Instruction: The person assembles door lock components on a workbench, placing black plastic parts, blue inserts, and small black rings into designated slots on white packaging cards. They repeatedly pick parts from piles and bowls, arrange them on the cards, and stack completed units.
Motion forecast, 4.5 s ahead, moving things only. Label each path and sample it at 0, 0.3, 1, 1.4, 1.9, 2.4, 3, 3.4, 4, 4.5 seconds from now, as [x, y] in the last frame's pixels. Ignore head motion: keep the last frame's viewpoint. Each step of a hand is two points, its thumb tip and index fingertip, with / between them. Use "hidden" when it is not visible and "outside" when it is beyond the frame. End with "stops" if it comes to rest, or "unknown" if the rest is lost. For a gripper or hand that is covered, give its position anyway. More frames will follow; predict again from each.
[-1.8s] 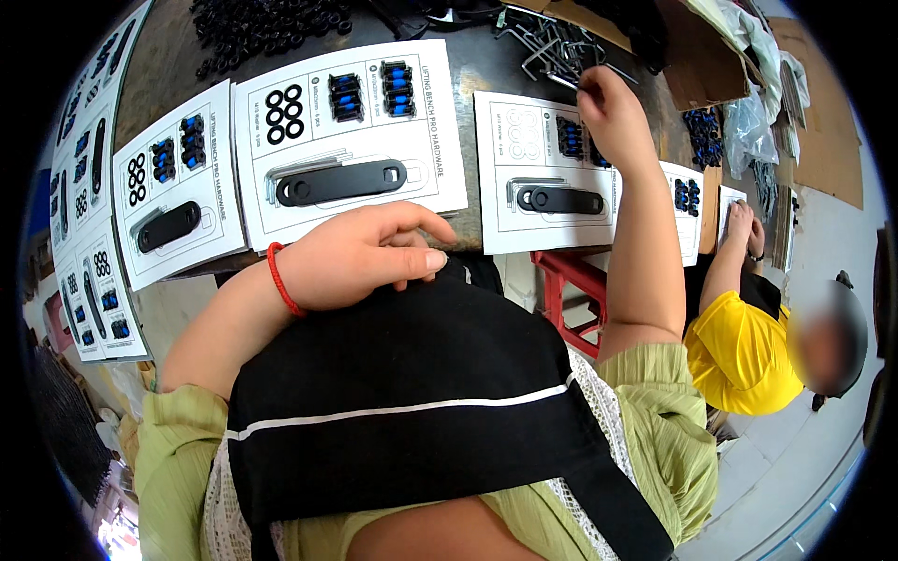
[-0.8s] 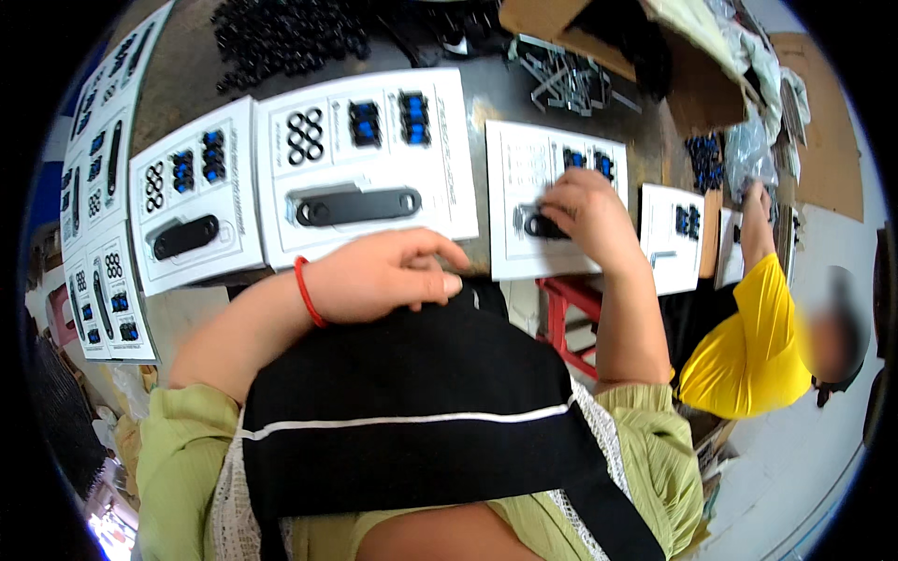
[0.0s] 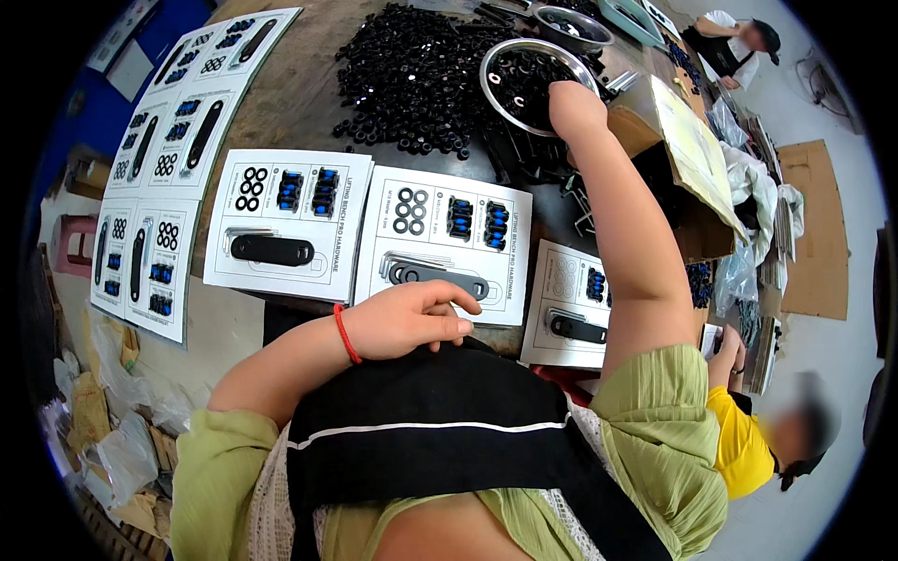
bunch of black washers: hidden [555, 95] [566, 247] [559, 270] [557, 275] [557, 278] [572, 272] [571, 277] stops
left hand: [466, 327]/[476, 314] [468, 324]/[479, 313] [476, 301]/[480, 288] [535, 299]/[545, 264] [528, 323]/[553, 289] [537, 301]/[553, 267] [574, 280]/[565, 268] [552, 118]/[541, 106] [548, 284]/[549, 263] [549, 268]/[546, 259]
right hand: [558, 101]/[554, 102] [559, 103]/[558, 102] [569, 242]/[570, 237] [579, 269]/[579, 263] [565, 285]/[569, 273] [576, 289]/[583, 275] [578, 282]/[588, 263] [595, 284]/[603, 266] [576, 281]/[577, 277] [569, 278]/[568, 271]

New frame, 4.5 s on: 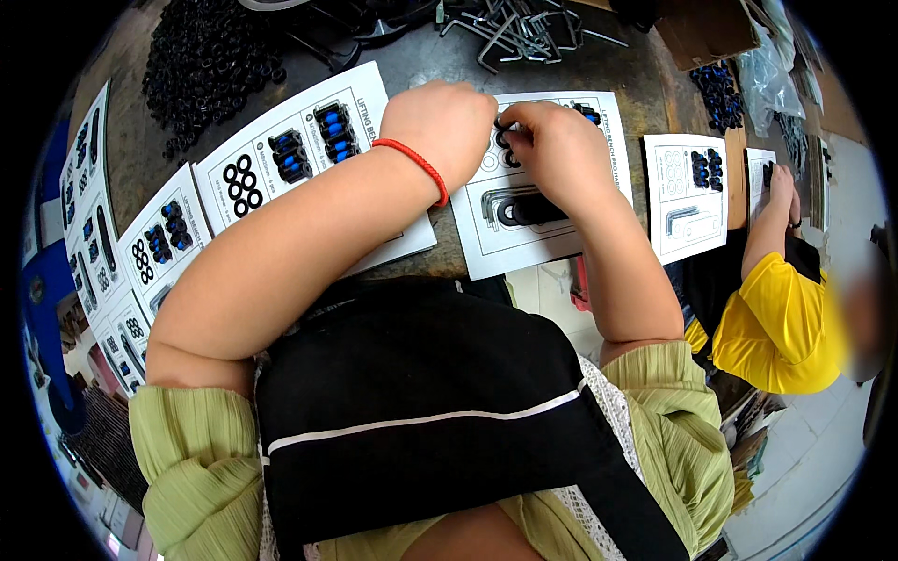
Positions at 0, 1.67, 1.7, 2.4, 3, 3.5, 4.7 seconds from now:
white hardware packaging card: [536, 182] [536, 182] [536, 182] [536, 182] [535, 176] [540, 172] [545, 156]
bunch of black washers: [502, 142] [494, 141] [494, 141] [494, 141] [494, 141] [504, 139] [482, 98]
left hand: [475, 136]/[466, 125] [481, 230]/[486, 167] [481, 230]/[485, 167] [516, 324]/[519, 281] [557, 250]/[565, 264] [556, 239]/[575, 250] [540, 269]/[563, 275]
right hand: [511, 138]/[508, 127] [507, 202]/[517, 171] [507, 202]/[516, 171] [633, 217]/[644, 187] [574, 108]/[565, 86] [578, 100]/[570, 82] [588, 55]/[583, 51]

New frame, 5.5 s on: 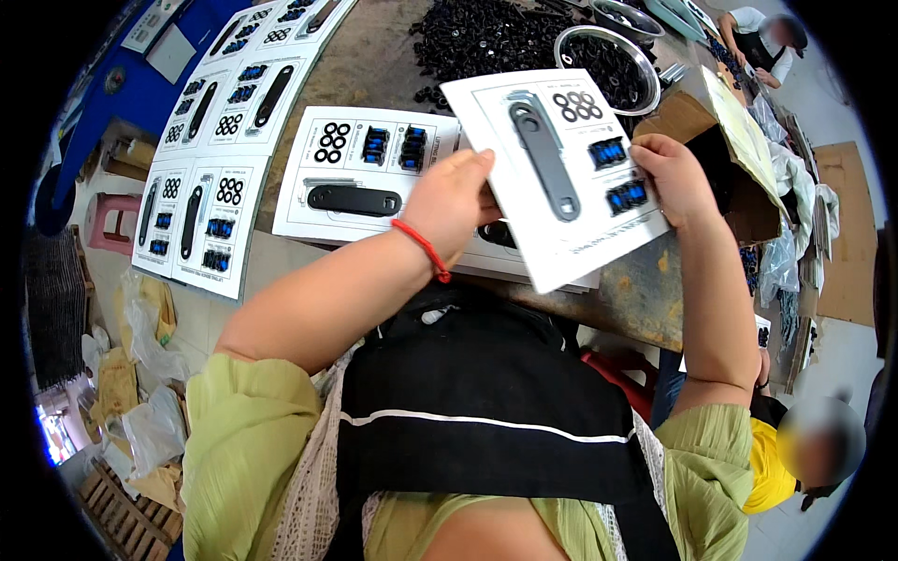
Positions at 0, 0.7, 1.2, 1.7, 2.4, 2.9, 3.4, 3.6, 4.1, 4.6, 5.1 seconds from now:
white hardware packaging card: [561, 168] [385, 159] [363, 147] [373, 154] [377, 161] stops
bunch of black washers: [577, 107] [441, 118] [406, 151] [396, 183] [394, 198] stops
left hand: [487, 153]/[512, 164] [326, 110]/[343, 120] [333, 86]/[341, 90] [369, 95]/[373, 96] [385, 107]/[389, 104] [388, 105]/[387, 104] [393, 63]/[387, 63] [437, 85]/[441, 72] [532, 247]/[542, 217] [538, 240]/[544, 217] [561, 247]/[569, 222]
right hand: [630, 147]/[622, 150] [461, 186]/[455, 191] [378, 230]/[362, 222] [350, 257]/[331, 241] [342, 262]/[327, 247] [345, 259]/[331, 255] [344, 265]/[328, 273] [447, 280]/[421, 264] [684, 248]/[687, 250] [668, 182]/[673, 184] [686, 184]/[690, 186]

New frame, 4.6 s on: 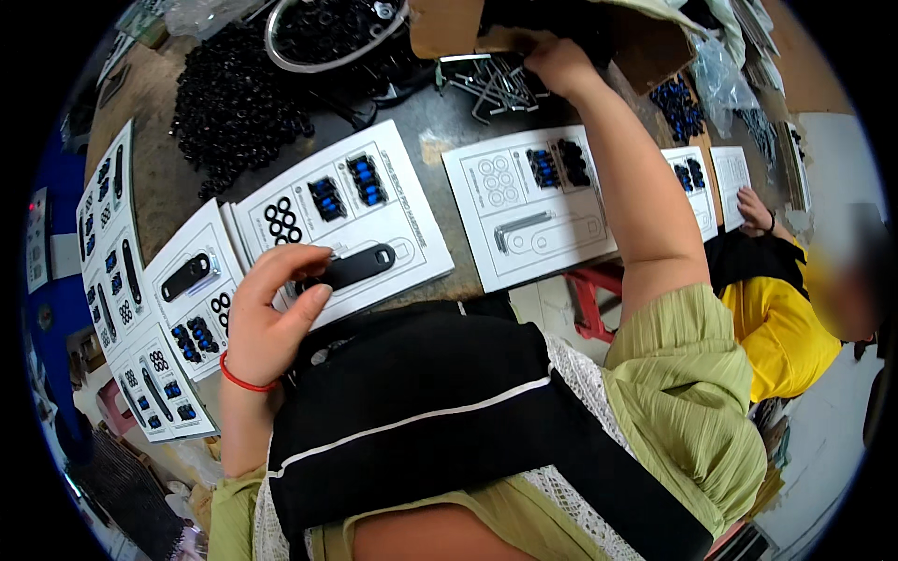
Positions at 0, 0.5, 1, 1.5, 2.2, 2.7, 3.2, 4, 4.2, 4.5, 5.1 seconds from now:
flat black metal plate: hidden hidden hidden hidden [535, 41] [360, 240] [359, 270] [358, 298] [335, 261] [360, 271] [333, 269]
flat black metal plate: hidden hidden hidden hidden [535, 41] [357, 236] [358, 270] [394, 256] [407, 253] [395, 260] [399, 255]
left hand: [326, 291]/[325, 257] [350, 283]/[349, 244] [342, 293]/[337, 257] [349, 290]/[344, 256] [354, 285]/[355, 248] [344, 248]/[356, 228] [376, 292]/[383, 286] [357, 290]/[388, 281] [335, 271]/[362, 274] [354, 278]/[373, 267] [321, 265]/[355, 254]
right hand: [523, 62]/[534, 59] [541, 53]/[550, 52] [493, 40]/[499, 36] [504, 45]/[485, 38] [578, 52]/[576, 43] [433, 193]/[420, 183] [405, 242]/[397, 197] [461, 202]/[458, 193] [470, 198]/[466, 194] [450, 205]/[448, 202] [463, 203]/[459, 192]

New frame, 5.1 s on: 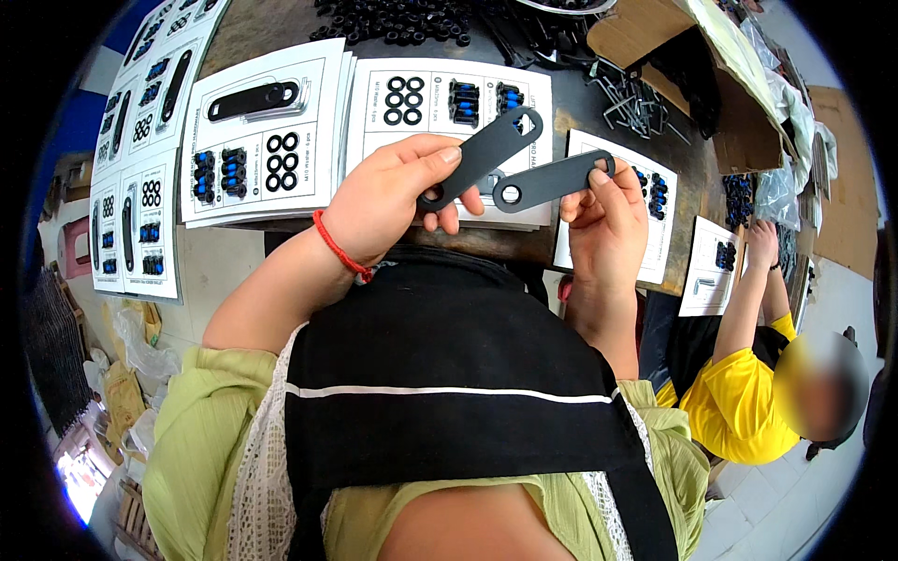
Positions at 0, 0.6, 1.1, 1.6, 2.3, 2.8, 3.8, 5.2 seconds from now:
flat black metal plate: [480, 157] [504, 188] [520, 206] [644, 235] [623, 241] stops
flat black metal plate: [553, 180] [517, 189] [522, 208] [644, 236] [623, 242] stops
bunch of black washers: hidden hidden hidden hidden hidden hidden outside [600, 175]
left hand: [454, 150]/[481, 162] [488, 197]/[484, 198] [503, 212]/[489, 210] [516, 229]/[523, 198] [525, 241]/[528, 216] [494, 231]/[500, 200] [466, 199]/[472, 178] [585, 164]/[577, 149]
right hand: [598, 173]/[596, 163] [548, 195]/[552, 155] [539, 232]/[545, 184] [641, 259]/[651, 230] [643, 241]/[654, 216] [571, 12]/[570, 4] outside [618, 171]/[613, 161]

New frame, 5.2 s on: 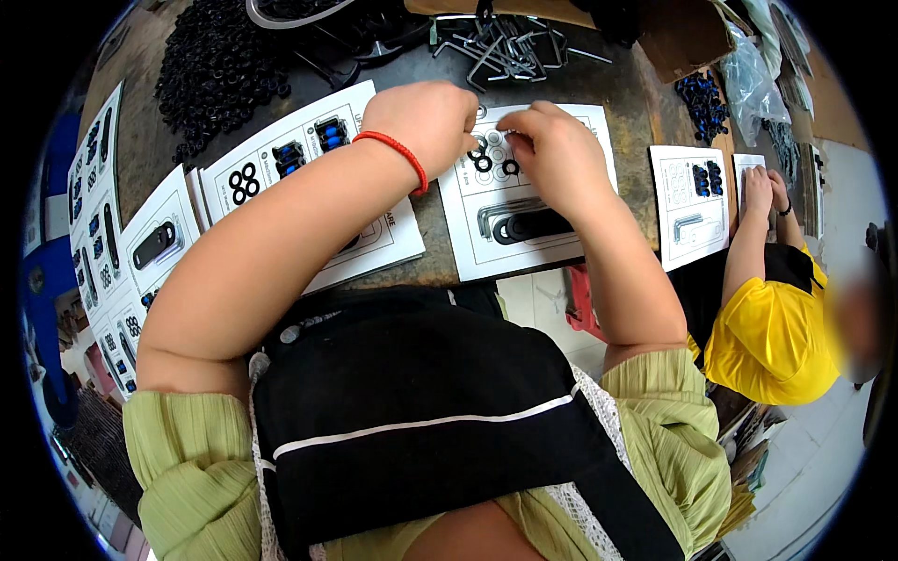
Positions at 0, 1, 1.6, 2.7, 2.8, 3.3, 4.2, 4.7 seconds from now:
pair of black washers: hidden hidden hidden outside outside [502, 55] [503, 174] [495, 176]
left hand: [468, 149]/[453, 136] [473, 150]/[468, 137] [475, 138]/[465, 120] outside outside [477, 73]/[469, 65] [480, 187]/[465, 176] [371, 174]/[355, 161]
right hand: [515, 138]/[505, 128] [498, 165]/[508, 142] [520, 151]/[518, 141] [514, 137]/[517, 117] [515, 135]/[517, 115] [503, 78]/[503, 69] [517, 183]/[522, 171] [562, 186]/[568, 180]

